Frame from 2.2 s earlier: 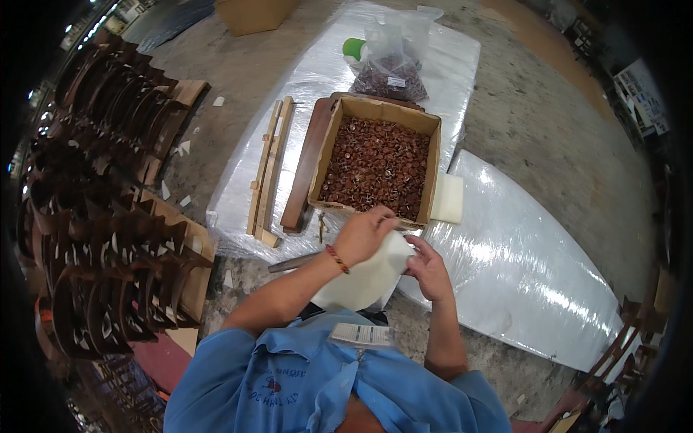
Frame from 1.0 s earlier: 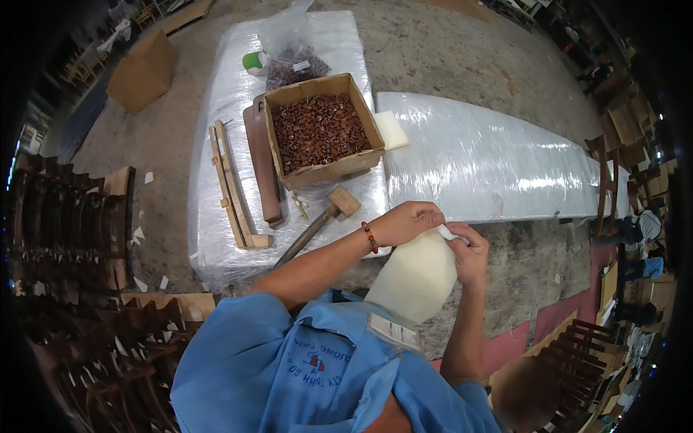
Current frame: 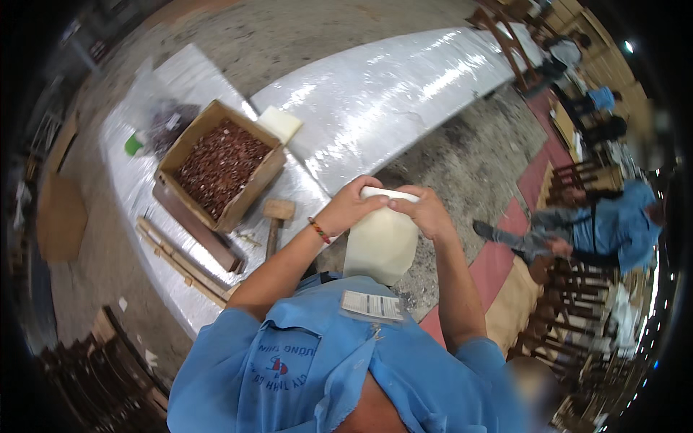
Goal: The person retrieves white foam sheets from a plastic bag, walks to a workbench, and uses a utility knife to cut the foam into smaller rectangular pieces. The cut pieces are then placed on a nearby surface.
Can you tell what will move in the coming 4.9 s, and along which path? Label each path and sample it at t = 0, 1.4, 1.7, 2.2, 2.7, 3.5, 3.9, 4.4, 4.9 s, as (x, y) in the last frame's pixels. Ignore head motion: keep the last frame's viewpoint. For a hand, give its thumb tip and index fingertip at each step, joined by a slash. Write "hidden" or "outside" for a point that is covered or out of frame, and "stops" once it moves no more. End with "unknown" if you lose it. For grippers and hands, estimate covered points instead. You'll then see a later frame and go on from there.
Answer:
white foam sheet: (382, 238) (399, 242) (404, 236) (406, 233) (403, 229) (405, 229) (408, 234) stops
left hand: (383, 199)/(381, 189) (403, 207)/(402, 199) (410, 200)/(413, 191) (413, 197)/(414, 189) (411, 195)/(412, 187) (411, 188)/(411, 182) (409, 183)/(415, 178) (401, 192)/(410, 188) (409, 184)/(415, 181)
right hand: (392, 205)/(391, 200) (410, 211)/(410, 200) (424, 206)/(422, 192) (432, 209)/(423, 187) (430, 206)/(416, 185) (420, 196)/(417, 181) (425, 192)/(421, 179) (424, 198)/(415, 191) (429, 197)/(419, 191)

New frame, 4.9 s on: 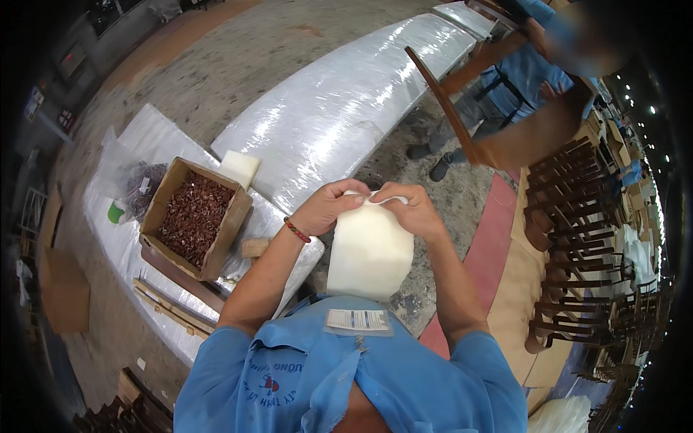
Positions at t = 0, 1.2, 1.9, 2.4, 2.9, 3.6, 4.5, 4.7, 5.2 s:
white foam sheet: (370, 249) (371, 241) (371, 245) (377, 249) (406, 285) (492, 308) (491, 294) (488, 297) (484, 297)
left hand: (360, 198)/(367, 193) (363, 198)/(364, 191) (356, 197)/(358, 192) (371, 198)/(373, 200) (414, 241)/(421, 243) (514, 276)/(511, 270) (514, 260)/(520, 257) (509, 261)/(514, 259) (508, 265)/(510, 260)
right hand: (385, 205)/(373, 202) (389, 201)/(383, 180) (392, 206)/(383, 200) (398, 208)/(393, 193) (437, 252)/(426, 242) (515, 288)/(517, 276) (518, 277)/(519, 266) (516, 279)/(515, 270) (511, 283)/(508, 276)

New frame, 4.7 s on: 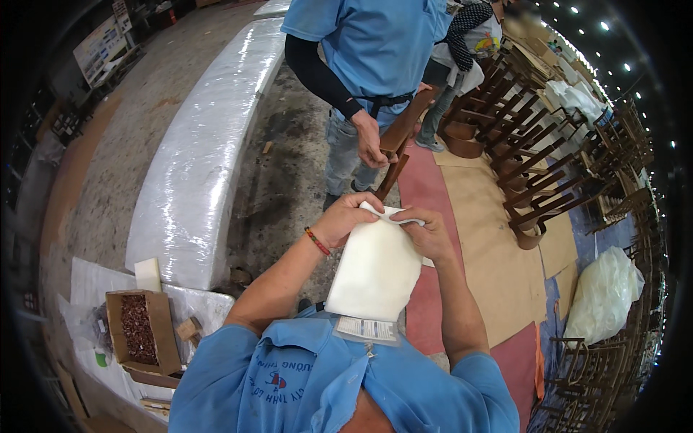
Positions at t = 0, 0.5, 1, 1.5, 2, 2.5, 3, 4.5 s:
left hand: (376, 216)/(381, 210) (378, 220)/(382, 213) (380, 222)/(381, 210) (373, 219)/(376, 214) (368, 222)/(375, 211) (359, 228)/(365, 216) (366, 230)/(368, 224) (367, 218)/(369, 208)
right hand: (403, 225)/(391, 220) (400, 233)/(389, 229) (397, 224)/(394, 211) (391, 227)/(389, 217) (392, 232)/(387, 219) (384, 237)/(375, 230) (387, 243)/(378, 236) (393, 229)/(384, 217)

